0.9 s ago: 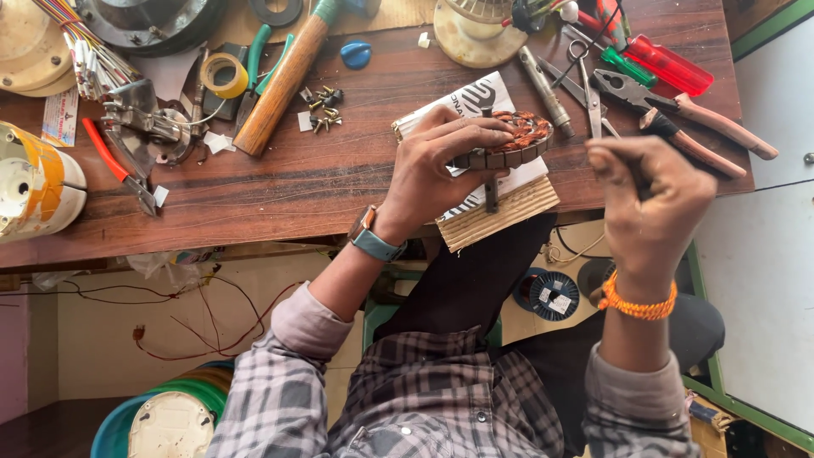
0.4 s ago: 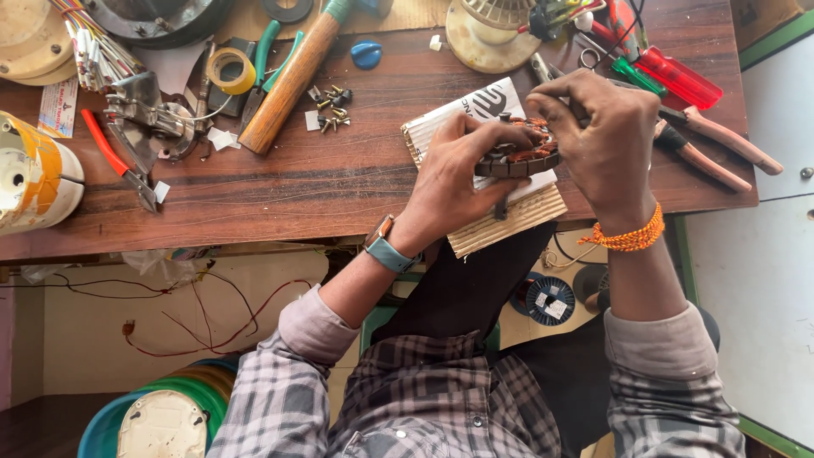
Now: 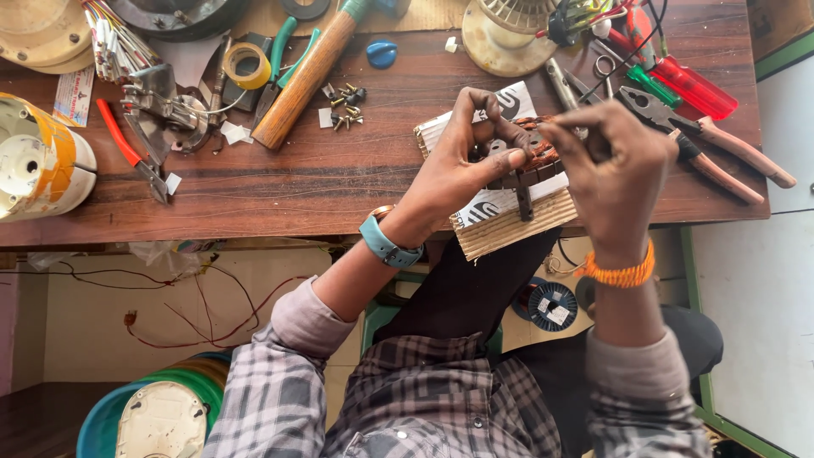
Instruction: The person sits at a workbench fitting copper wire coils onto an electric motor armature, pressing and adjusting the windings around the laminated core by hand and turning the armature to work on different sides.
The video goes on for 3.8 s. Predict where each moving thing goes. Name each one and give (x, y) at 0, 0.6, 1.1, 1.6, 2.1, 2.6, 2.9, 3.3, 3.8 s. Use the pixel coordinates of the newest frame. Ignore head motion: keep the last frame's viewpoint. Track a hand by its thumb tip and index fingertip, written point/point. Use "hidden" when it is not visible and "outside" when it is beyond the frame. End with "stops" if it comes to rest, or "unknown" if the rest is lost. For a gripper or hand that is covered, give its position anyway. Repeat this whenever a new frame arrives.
copper-wound motor armature with shaft: (519, 155) (525, 150) (528, 151) (532, 152) (527, 157) (530, 152) (530, 151) (537, 150) (495, 107)
left hand: (524, 154)/(500, 114) (522, 171)/(502, 117) (531, 182)/(533, 148) (540, 183)/(543, 147) (530, 149)/(504, 70) (517, 167)/(498, 102) (534, 183)/(525, 117) (535, 182)/(542, 138) (489, 106)/(486, 75)
right hand: (545, 123)/(562, 129) (517, 198)/(522, 202) (577, 173)/(596, 181) (565, 144)/(585, 140) (544, 121)/(567, 121) (532, 190)/(541, 200) (534, 199)/(539, 210) (546, 203)/(551, 195) (544, 239)/(531, 239)

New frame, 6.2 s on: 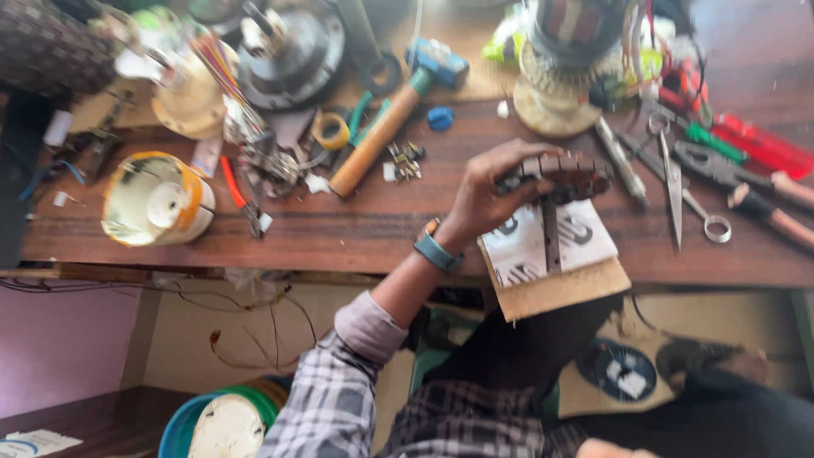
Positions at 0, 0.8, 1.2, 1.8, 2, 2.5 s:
copper-wound motor armature with shaft: (555, 177) (570, 241) (571, 247) (587, 253) (582, 251) (581, 242)
left hand: (550, 188)/(555, 151) (562, 272)/(576, 240) (569, 276)/(585, 244) (588, 285)/(597, 252) (585, 279)/(595, 248) (576, 266)/(597, 227)
right hand: outside (618, 284)/(632, 264) (606, 256)/(614, 238) (615, 270)/(610, 245) (612, 261)/(608, 242) (642, 252)/(652, 253)

